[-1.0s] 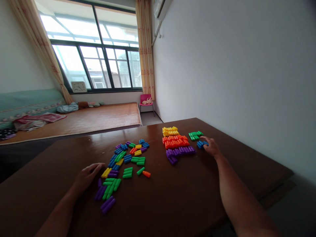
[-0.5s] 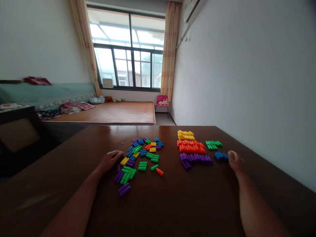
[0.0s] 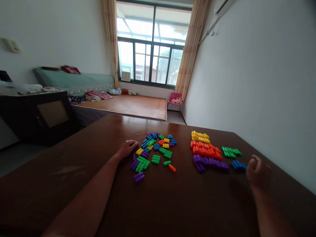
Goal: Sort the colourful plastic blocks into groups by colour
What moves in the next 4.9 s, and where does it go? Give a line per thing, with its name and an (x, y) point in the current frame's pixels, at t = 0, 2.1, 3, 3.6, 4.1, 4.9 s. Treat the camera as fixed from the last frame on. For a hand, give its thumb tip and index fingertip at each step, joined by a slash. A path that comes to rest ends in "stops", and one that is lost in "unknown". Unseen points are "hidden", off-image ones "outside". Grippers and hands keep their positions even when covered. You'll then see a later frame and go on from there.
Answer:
blue plastic block: hidden (257, 160) (248, 167) stops
blue plastic block: hidden hidden hidden hidden (157, 137) (229, 139)
right hand: (251, 159)/(251, 152) (256, 164)/(261, 162) unknown

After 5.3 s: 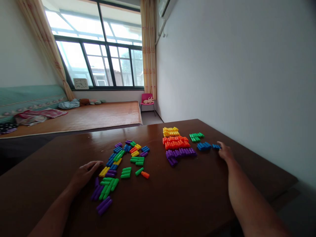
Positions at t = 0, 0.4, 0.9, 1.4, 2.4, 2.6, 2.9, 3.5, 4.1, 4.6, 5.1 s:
blue plastic block: hidden hidden hidden (126, 149) (136, 141) (175, 130) (226, 147) (221, 148) (213, 144) stops
purple plastic block: (104, 205) (104, 205) (104, 205) (104, 205) (104, 205) (104, 205) (104, 205) (104, 205) (104, 205) (104, 205) (101, 185)
left hand: (101, 163)/(103, 164) (102, 163)/(103, 164) (99, 162)/(100, 170) (97, 161)/(102, 159) (100, 164)/(105, 163) (100, 164)/(105, 163) (100, 163)/(103, 162) (100, 163)/(103, 162) (100, 163)/(103, 162) (100, 163)/(104, 164) (99, 162)/(105, 164)
right hand: (220, 149)/(218, 143) (215, 146)/(215, 143) unknown

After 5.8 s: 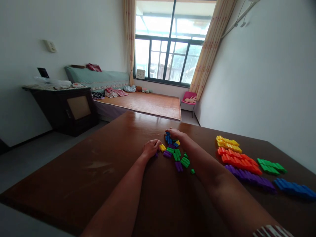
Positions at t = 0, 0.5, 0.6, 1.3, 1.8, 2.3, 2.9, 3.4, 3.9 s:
blue plastic block: (168, 132) (207, 138) (241, 142) (309, 201) (295, 193) (304, 199) stops
blue plastic block: (198, 148) (198, 148) (198, 148) (198, 148) (198, 148) (198, 148) (196, 145) (205, 142) hidden
right hand: (171, 137)/(165, 132) (210, 139)/(209, 134) (245, 146)/(243, 140) outside (296, 197)/(303, 197) (256, 165)/(253, 160) (193, 148)/(196, 144) (204, 145)/(203, 141) unknown

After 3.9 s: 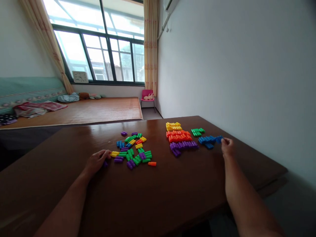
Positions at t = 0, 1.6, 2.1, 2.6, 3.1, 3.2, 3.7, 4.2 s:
blue plastic block: (120, 144) hidden (129, 141) (220, 138) (216, 144) (218, 145) (216, 145) (215, 145)

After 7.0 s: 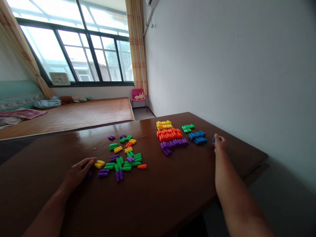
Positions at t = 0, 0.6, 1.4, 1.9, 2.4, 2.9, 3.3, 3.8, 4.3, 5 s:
purple plastic block: (111, 138) (111, 138) (111, 138) (111, 138) (111, 138) (112, 148) hidden hidden hidden hidden
purple plastic block: hidden hidden hidden hidden hidden hidden hidden (139, 155) (149, 140) (176, 151)
left hand: (95, 160)/(97, 160) (94, 161)/(97, 160) (95, 162)/(99, 161) (95, 162)/(99, 162) (95, 162)/(99, 162) (95, 161)/(99, 161) (108, 158)/(112, 155) (98, 157)/(104, 158) (102, 160)/(107, 160) (104, 161)/(109, 164)

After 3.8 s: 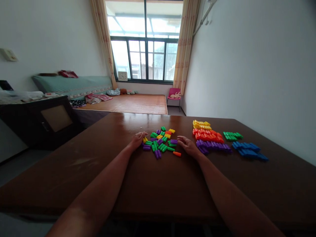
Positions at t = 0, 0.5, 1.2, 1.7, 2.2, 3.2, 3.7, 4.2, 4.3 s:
purple plastic block: (174, 142) (186, 131) (212, 152) stops
green plastic block: (172, 144) (172, 144) (172, 144) (172, 144) (174, 143) (177, 145) (231, 124) (236, 135) (236, 135)
left hand: (145, 132)/(147, 135) (146, 135)/(148, 137) (148, 136)/(150, 140) (150, 135)/(153, 133) (151, 137)/(152, 139) (151, 137)/(152, 139) (151, 136)/(152, 138) stops
right hand: (178, 142)/(176, 137) (189, 136)/(190, 131) (213, 142)/(217, 145) (175, 139)/(173, 135) (174, 147)/(174, 141) (176, 144)/(177, 143) (231, 125)/(233, 125) (231, 125)/(232, 127) (220, 124)/(220, 125)

